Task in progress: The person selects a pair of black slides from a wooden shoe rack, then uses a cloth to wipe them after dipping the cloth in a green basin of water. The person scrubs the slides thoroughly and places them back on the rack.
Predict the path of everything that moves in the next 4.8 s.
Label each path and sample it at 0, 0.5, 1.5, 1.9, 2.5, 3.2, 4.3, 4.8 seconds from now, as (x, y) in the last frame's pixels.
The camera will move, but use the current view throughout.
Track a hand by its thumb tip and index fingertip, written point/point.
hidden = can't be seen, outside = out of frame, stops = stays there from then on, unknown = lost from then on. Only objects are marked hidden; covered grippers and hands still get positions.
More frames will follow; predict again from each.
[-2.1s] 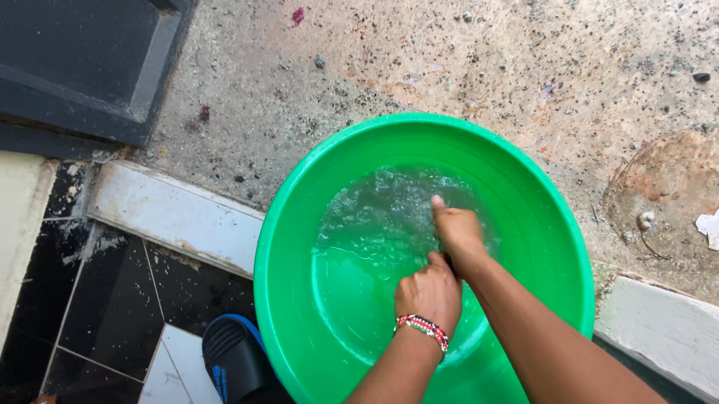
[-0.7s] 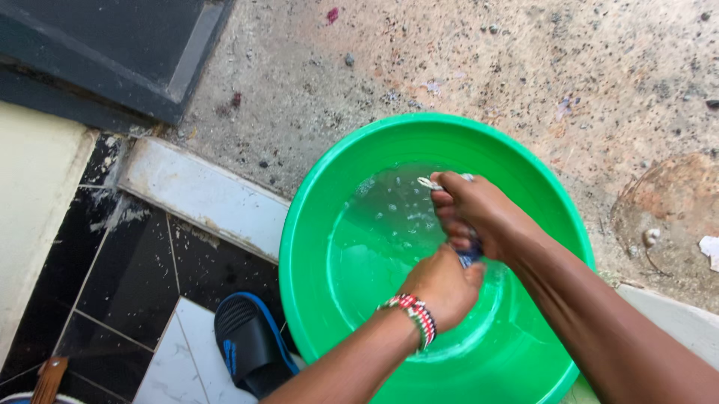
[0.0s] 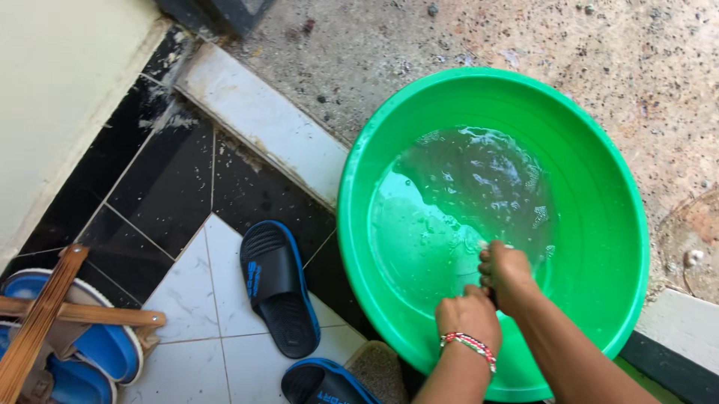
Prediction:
dark blue cloth with white trim: (490, 281) (530, 230) (263, 274) (250, 285) (236, 264) (423, 233) hidden hidden
black slide with blue lettering: (277, 287) (277, 287) (277, 287) (280, 268) (290, 289) (283, 292) (240, 330) (216, 330)
left hand: (483, 303)/(473, 301) (457, 328)/(444, 275) (255, 352)/(267, 338) (301, 324)/(298, 303) (310, 326)/(303, 297) (262, 335)/(268, 320) (254, 401)/(268, 388) (233, 346)/(245, 332)
right hand: (487, 243)/(486, 258) (515, 236)/(517, 209) (287, 293)/(267, 264) (259, 313)/(245, 293) (255, 271)/(244, 263) (394, 258)/(385, 234) (274, 311)/(282, 318) (290, 365)/(288, 357)

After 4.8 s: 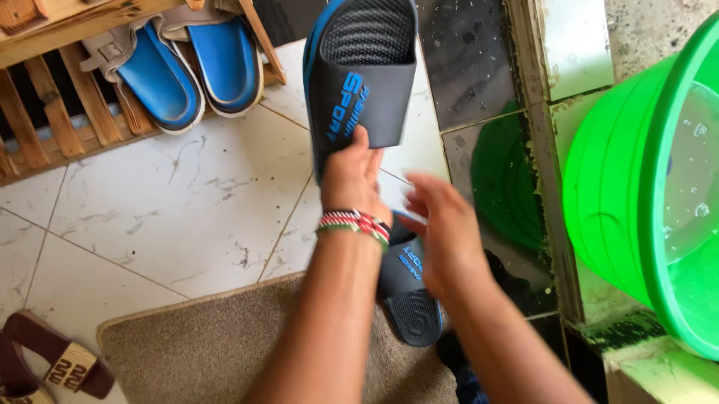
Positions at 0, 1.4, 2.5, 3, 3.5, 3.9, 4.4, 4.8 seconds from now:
black slide with blue lettering: (359, 95) hidden outside hidden hidden outside hidden hidden
black slide with blue lettering: (409, 281) hidden outside outside outside outside hidden hidden

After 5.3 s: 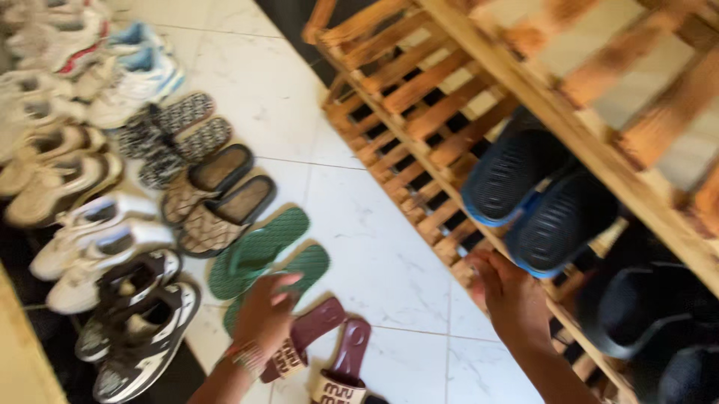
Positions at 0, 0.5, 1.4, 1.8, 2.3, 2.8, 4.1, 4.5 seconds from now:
maroon sandal with beige strap: (301, 339) (301, 339) (301, 339) (298, 282) (307, 331) outside outside outside
maroon sandal with beige strap: (345, 368) (345, 368) (345, 368) (332, 306) (351, 352) outside outside outside
left hand: (289, 297)/(297, 276) (206, 387)/(186, 368) (232, 343)/(237, 334) (235, 341)/(240, 334) (253, 337)/(257, 326) (394, 359)/(392, 351) outside outside
right hand: (480, 262)/(474, 263) (333, 298)/(334, 249) (323, 323)/(339, 297) (326, 312)/(333, 301) (372, 333)/(368, 336) outside outside outside

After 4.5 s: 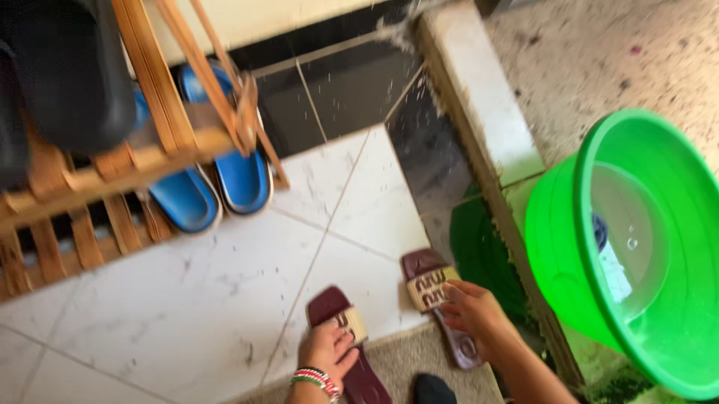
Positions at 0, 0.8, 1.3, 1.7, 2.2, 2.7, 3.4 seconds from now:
dark blue cloth with white trim: (599, 232) (599, 232) (657, 208) (626, 202) (590, 239) (711, 225) (695, 222)
maroon sandal with beige strap: (442, 303) (563, 278) hidden hidden hidden hidden hidden
left hand: (335, 320)/(336, 321) (561, 157)/(569, 157) (623, 210)/(616, 169) (576, 190)/(564, 176) (595, 210)/(593, 238) outside outside/(717, 240)
right hand: (446, 285)/(444, 285) (638, 264)/(635, 245) (699, 171)/(689, 165) (691, 241)/(671, 205) (652, 232)/(635, 228) outside outside/(706, 173)

